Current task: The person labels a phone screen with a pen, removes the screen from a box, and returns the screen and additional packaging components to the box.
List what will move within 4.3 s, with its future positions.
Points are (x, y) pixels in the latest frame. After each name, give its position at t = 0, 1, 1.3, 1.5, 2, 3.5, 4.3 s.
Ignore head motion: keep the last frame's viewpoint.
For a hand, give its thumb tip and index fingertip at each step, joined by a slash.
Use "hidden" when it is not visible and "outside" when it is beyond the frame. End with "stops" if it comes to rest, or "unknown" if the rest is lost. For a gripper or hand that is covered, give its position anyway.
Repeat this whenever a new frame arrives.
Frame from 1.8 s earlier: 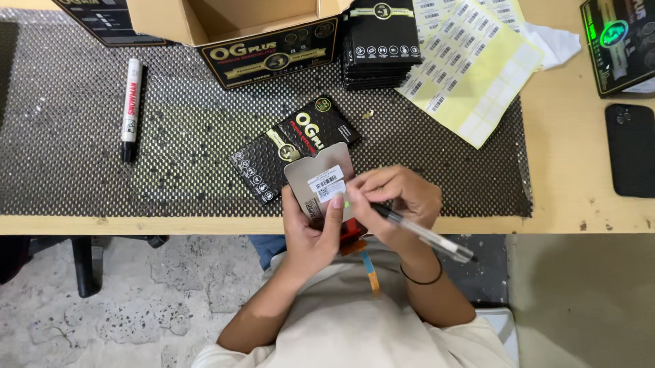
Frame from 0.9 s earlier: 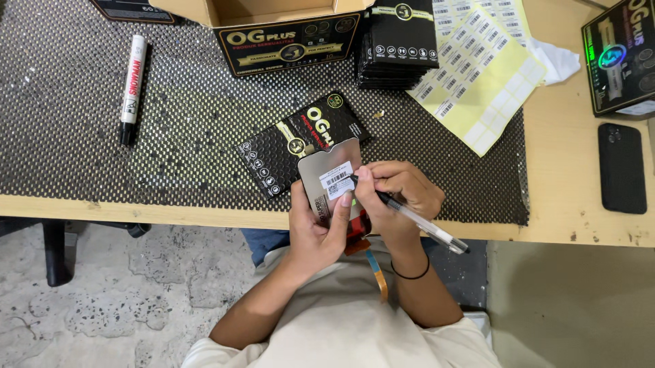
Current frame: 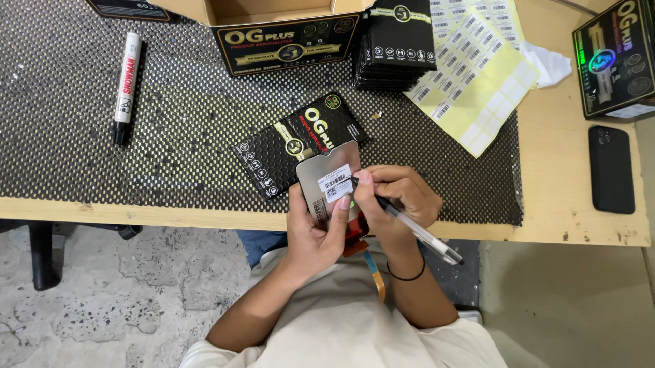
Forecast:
phone screen with silver back and orange flex cable: (333, 186) (331, 194) (339, 197) (352, 209) (409, 191) hidden hidden
black OG Plus packaging sleeve: (294, 141) (294, 141) (294, 141) (294, 141) (318, 131) (349, 45) (325, 15)
clear and black pen: (411, 224) (536, 202) (487, 137) (542, 148) stops
left hand: (344, 198)/(329, 186) (345, 202)/(327, 184) (348, 206)/(327, 177) (356, 219)/(338, 185) (355, 172)/(314, 104) (308, 76)/(330, 57) (323, 17)/(299, 15)
right hand: (362, 167)/(370, 195) (418, 150)/(425, 181) (450, 156)/(465, 139) (424, 160)/(450, 123) (450, 188)/(468, 155) (416, 203)/(454, 158) (427, 25)/(433, 14)

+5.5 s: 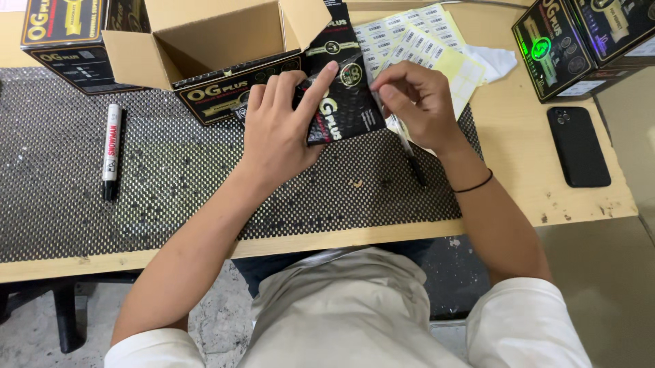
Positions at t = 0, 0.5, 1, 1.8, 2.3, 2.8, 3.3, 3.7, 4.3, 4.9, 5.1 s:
black OG Plus packaging sleeve: (327, 107) (336, 109) (313, 181) (268, 192) stops
phone screen with silver back and orange flex cable: hidden hidden (419, 89) (329, 150) (306, 143) (322, 148) (332, 153) stops
clear OG Plus protective film: hidden hidden (419, 89) (329, 150) (348, 229) (391, 228) (385, 233) (381, 234) (379, 232) (376, 235) (375, 235)
left hand: (317, 128)/(329, 66) (361, 149)/(340, 77) (366, 222)/(341, 147) (339, 205)/(318, 173) (321, 207)/(291, 174) (337, 219)/(308, 177) (332, 223)/(311, 189) stops
right hand: (381, 87)/(373, 90) (390, 87)/(393, 100) (472, 21)/(461, 41) (350, 114)/(352, 108) (410, 235)/(428, 241) (451, 221)/(446, 213) (441, 226)/(439, 221) (438, 226)/(437, 220) (435, 228)/(435, 222) stops

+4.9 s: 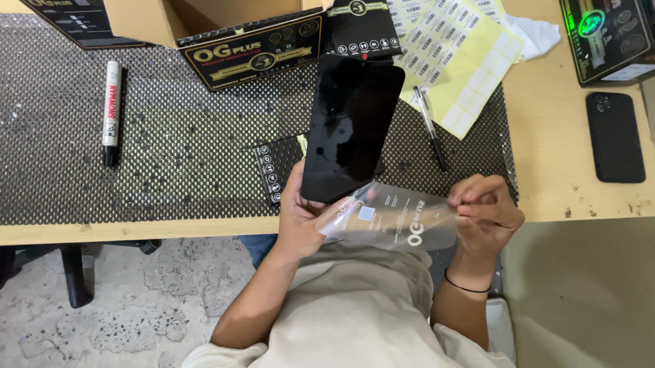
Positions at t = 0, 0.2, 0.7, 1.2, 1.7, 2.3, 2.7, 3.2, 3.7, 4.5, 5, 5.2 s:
phone screen with silver back and orange flex cable: (350, 128) (350, 127) (382, 151) (386, 203) (361, 200) (336, 198) (372, 202) (371, 163) (364, 157) (353, 151) (353, 163) (354, 168)
clear OG Plus protective film: (391, 219) (389, 219) (420, 179) (397, 186) (363, 185) (337, 195) (384, 197) (391, 198) (390, 190) (353, 151) (353, 163) (354, 168)
left hand: (349, 203)/(324, 159) (349, 205)/(326, 160) (369, 205)/(369, 171) (343, 203)/(357, 199) (289, 167)/(329, 174) (261, 171)/(303, 175) (319, 198)/(345, 194) (344, 229)/(345, 174) (343, 217)/(342, 171) (333, 196)/(332, 159) (331, 199)/(337, 168) (330, 201)/(338, 170)
right hand: (455, 215)/(458, 211) (454, 216)/(460, 213) (492, 160)/(498, 172) (459, 153)/(465, 163) (458, 161)/(463, 164) (426, 185)/(432, 187) (464, 176)/(466, 179) (465, 180)/(463, 178) (468, 173)/(464, 176) (344, 225)/(335, 216) (383, 163)/(375, 162) (410, 146)/(401, 143)

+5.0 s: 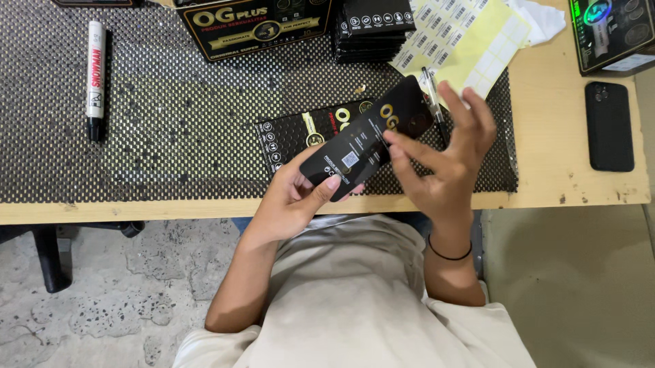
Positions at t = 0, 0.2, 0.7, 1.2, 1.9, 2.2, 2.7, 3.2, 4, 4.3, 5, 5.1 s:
phone screen with silver back and orange flex cable: (366, 139) (367, 144) (375, 151) (369, 146) (366, 139) (367, 139) (374, 147) (384, 194) (346, 141) (336, 128) (352, 128) (347, 125)
clear OG Plus protective film: (366, 139) (367, 144) (375, 151) (383, 158) (366, 139) (367, 139) (374, 147) (384, 194) hidden hidden hidden hidden
left hand: (343, 178)/(349, 145) (342, 179)/(350, 146) (344, 187)/(351, 155) (335, 176)/(340, 159) (336, 177)/(342, 158) (337, 178)/(342, 144) (345, 184)/(357, 155) (341, 205)/(343, 153) (333, 174)/(337, 142) (343, 177)/(317, 119) (345, 174)/(350, 148) (342, 172)/(352, 149)
right hand: (396, 141)/(387, 140) (425, 124)/(415, 121) (436, 131)/(443, 126) (434, 173)/(446, 169) (379, 168)/(376, 165) (361, 174)/(350, 167) (445, 118)/(439, 107) (438, 220)/(433, 186) (360, 150)/(380, 103) (363, 153)/(366, 160) (354, 162)/(356, 158) (352, 160)/(351, 158)

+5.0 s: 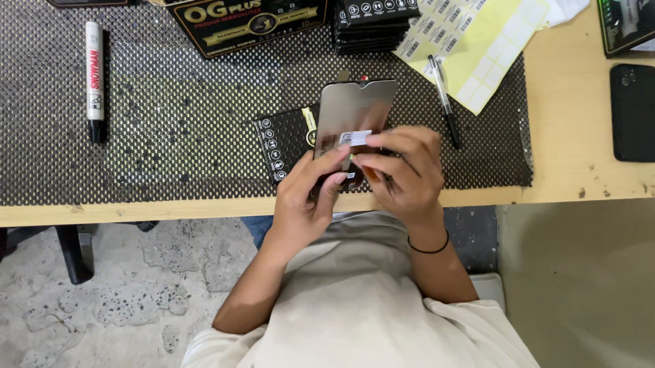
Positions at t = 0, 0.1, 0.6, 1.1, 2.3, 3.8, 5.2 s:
phone screen with silver back and orange flex cable: (352, 128) (346, 125) (338, 126) (322, 139) (392, 106) (388, 96) (397, 84)
left hand: (345, 175)/(350, 149) (342, 173)/(352, 150) (334, 169)/(346, 152) (326, 182)/(331, 167) (346, 216)/(355, 232) (369, 210)/(376, 200) (405, 285)/(418, 271)
right hand: (355, 162)/(357, 159) (352, 161)/(352, 159) (348, 210)/(353, 185) (355, 193)/(344, 171) (405, 173)/(401, 152) (395, 158)/(392, 145) (420, 113)/(405, 131)

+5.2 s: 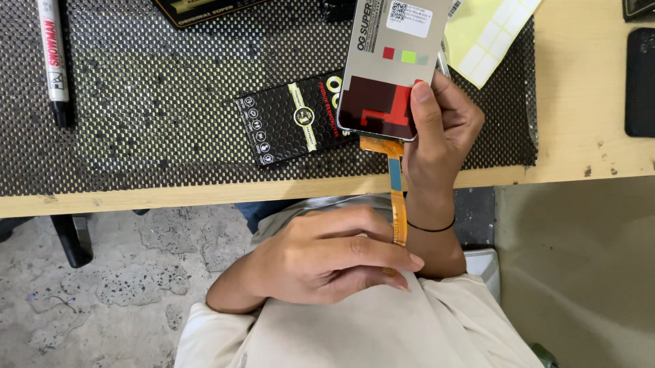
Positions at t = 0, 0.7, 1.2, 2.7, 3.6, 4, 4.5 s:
clear and black pen: (443, 63) (443, 63) (443, 63) (431, 59) (400, 82) stops
phone screen with silver back and orange flex cable: (394, 51) (358, 71) (323, 137) (313, 118) (314, 119) (321, 128) (320, 127)
left hand: (401, 277)/(415, 264) (367, 177)/(383, 179) (366, 225)/(362, 195) (332, 143)/(309, 118) (331, 151)/(311, 119) (330, 154)/(314, 135) (330, 153)/(315, 131)
right hand: (420, 85)/(403, 107) (386, 116)/(374, 94) (368, 153)/(358, 170) (436, 99)/(444, 92) (451, 67)/(461, 39) (431, 29)/(447, 2) (435, 21)/(445, 18)

